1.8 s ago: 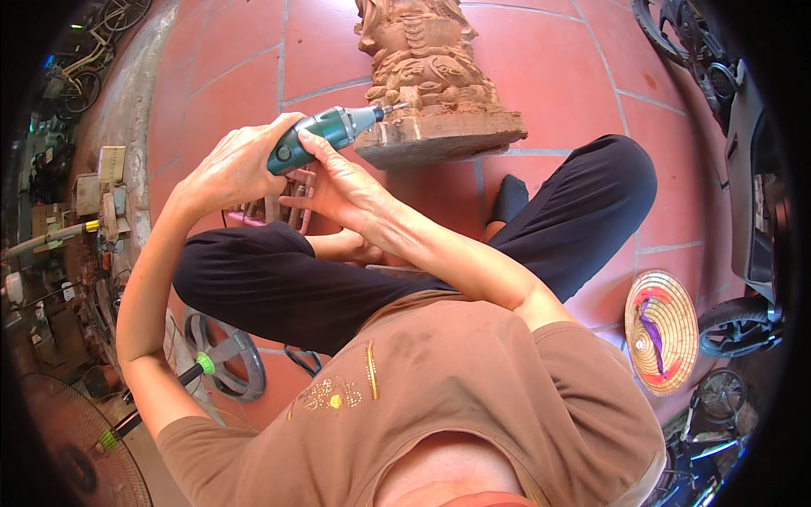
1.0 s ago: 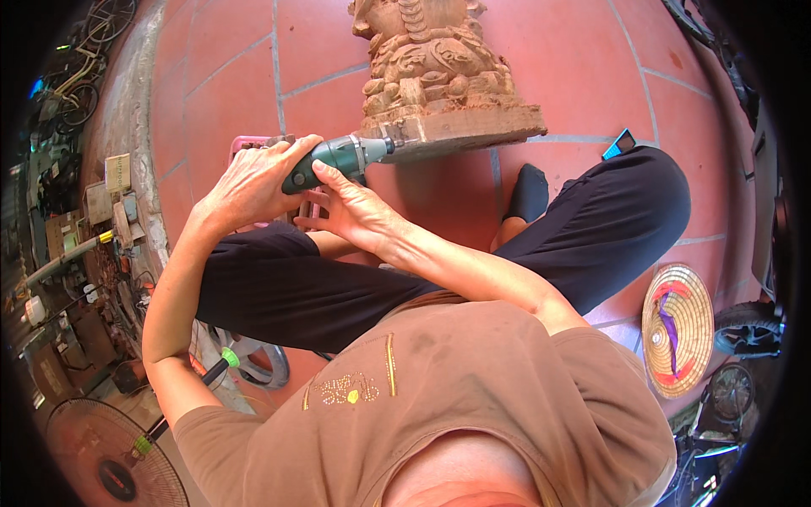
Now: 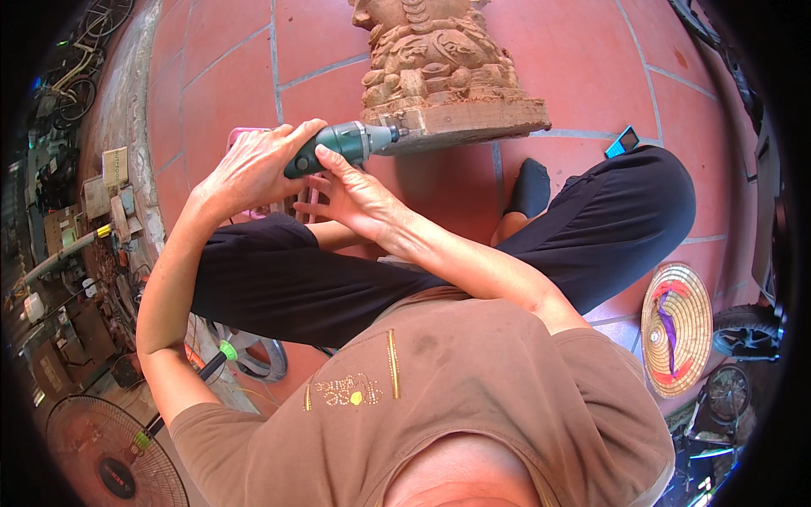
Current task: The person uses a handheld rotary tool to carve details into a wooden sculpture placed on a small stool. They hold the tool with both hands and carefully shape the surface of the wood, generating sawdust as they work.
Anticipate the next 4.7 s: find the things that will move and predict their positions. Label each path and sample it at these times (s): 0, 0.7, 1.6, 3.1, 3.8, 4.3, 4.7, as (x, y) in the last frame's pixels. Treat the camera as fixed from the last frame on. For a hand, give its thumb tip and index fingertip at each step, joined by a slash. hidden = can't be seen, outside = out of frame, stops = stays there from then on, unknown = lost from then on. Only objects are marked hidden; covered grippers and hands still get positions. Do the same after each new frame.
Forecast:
green handheld rotary tool: (340, 144) (336, 136) (336, 127) (351, 116) (353, 119) stops
left hand: (300, 178)/(317, 122) (297, 168)/(315, 114) (297, 158)/(313, 105) (300, 144)/(324, 88) (303, 140)/(321, 96) unknown
right hand: (321, 152)/(309, 152) (319, 143)/(307, 141) (318, 132)/(310, 132) (340, 110)/(318, 110) (343, 114)/(316, 112) (338, 116)/(315, 113) (338, 119)/(315, 120)

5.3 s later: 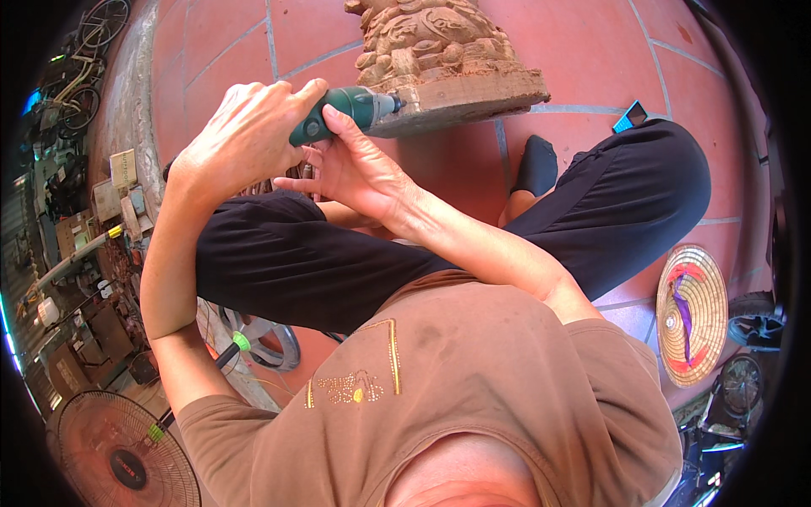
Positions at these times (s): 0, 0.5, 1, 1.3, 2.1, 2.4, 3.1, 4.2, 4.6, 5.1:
green handheld rotary tool: (341, 110) (342, 117) (341, 119) (341, 121) (337, 109) (338, 113) (337, 107) (334, 116) (325, 127) (323, 130)
left hand: (298, 149)/(317, 84) (303, 156)/(317, 91) (305, 161)/(317, 93) (306, 162)/(317, 94) (289, 145)/(313, 83) (287, 146)/(314, 86) (284, 138)/(310, 81) (289, 151)/(310, 91) (282, 164)/(303, 102) (279, 164)/(300, 105)
right hand: (328, 107)/(306, 113) (328, 113)/(304, 118) (325, 110)/(308, 126) (327, 116)/(300, 122) (321, 108)/(302, 111) (323, 110)/(302, 113) (320, 105)/(303, 108) (320, 113)/(301, 116) (310, 125)/(293, 130) (307, 127)/(292, 134)

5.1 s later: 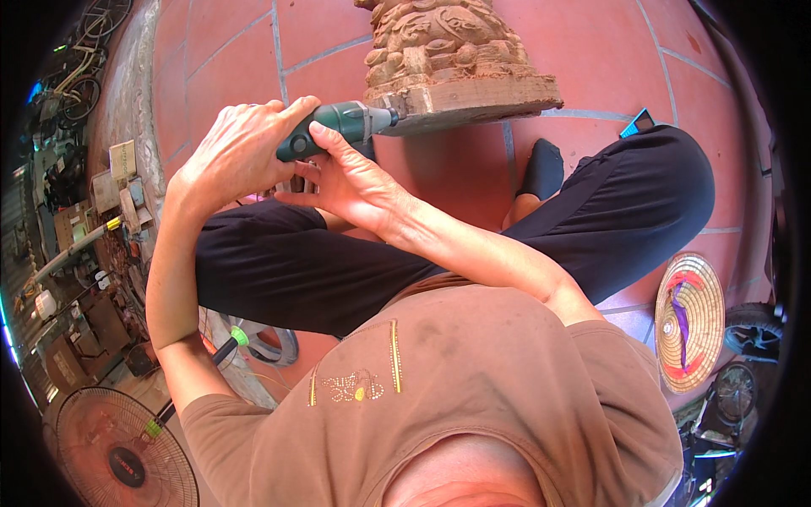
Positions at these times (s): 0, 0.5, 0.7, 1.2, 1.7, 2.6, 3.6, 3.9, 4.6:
green handheld rotary tool: (332, 128) (334, 126) (334, 123) (335, 120) (333, 117) (333, 115) stops
left hand: (286, 162)/(308, 102) (286, 158)/(313, 99) (284, 155)/(311, 96) (282, 154)/(309, 93) (286, 152)/(308, 91) (285, 151)/(308, 87) (282, 149)/(307, 86) stops

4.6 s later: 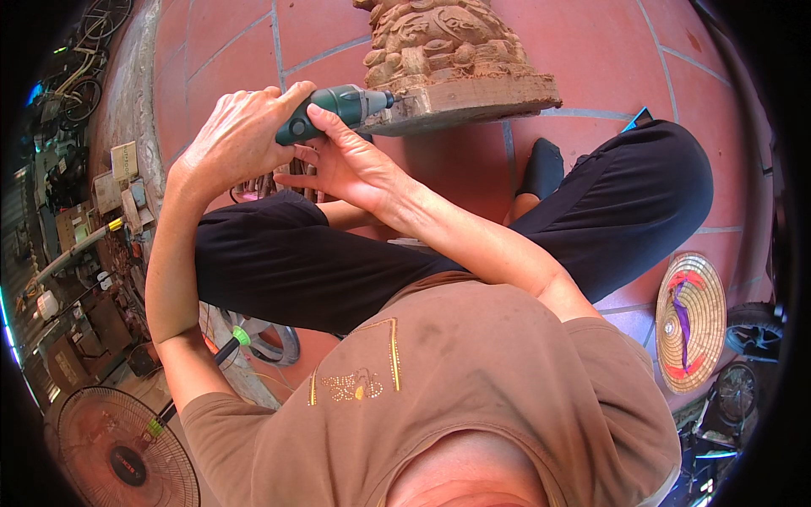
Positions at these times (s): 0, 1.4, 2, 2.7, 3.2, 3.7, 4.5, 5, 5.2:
green handheld rotary tool: (331, 110) (328, 111) (328, 107) (331, 106) (331, 118) (331, 129) stops
left hand: (278, 146)/(304, 83) (277, 147)/(304, 84) (278, 143)/(303, 81) (285, 140)/(306, 81) (287, 147)/(307, 94) (285, 163)/(307, 109) (283, 159)/(307, 104) (289, 163)/(308, 107) (291, 164)/(309, 107)

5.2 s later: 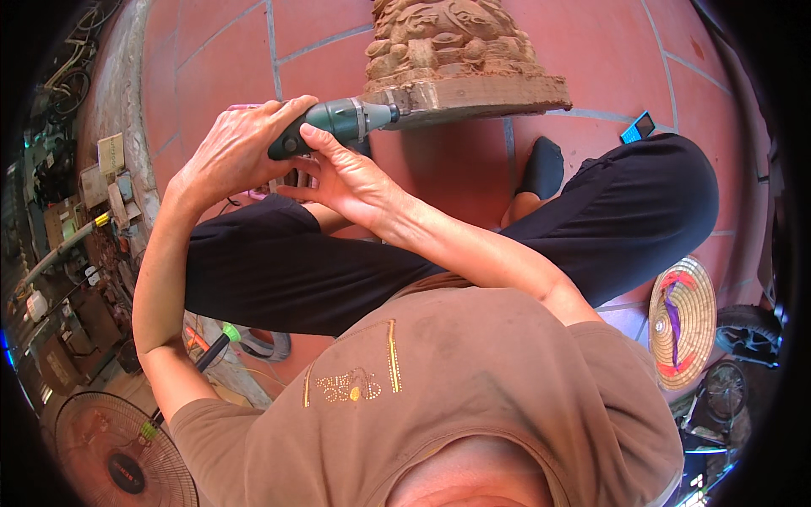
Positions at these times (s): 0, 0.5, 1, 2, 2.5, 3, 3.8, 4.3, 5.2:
left hand: (288, 159)/(308, 99) (297, 163)/(311, 101) (300, 165)/(311, 102) (296, 156)/(310, 97) (290, 151)/(307, 93) (295, 144)/(308, 86) (293, 152)/(308, 95) (292, 150)/(307, 92) (295, 159)/(310, 100)

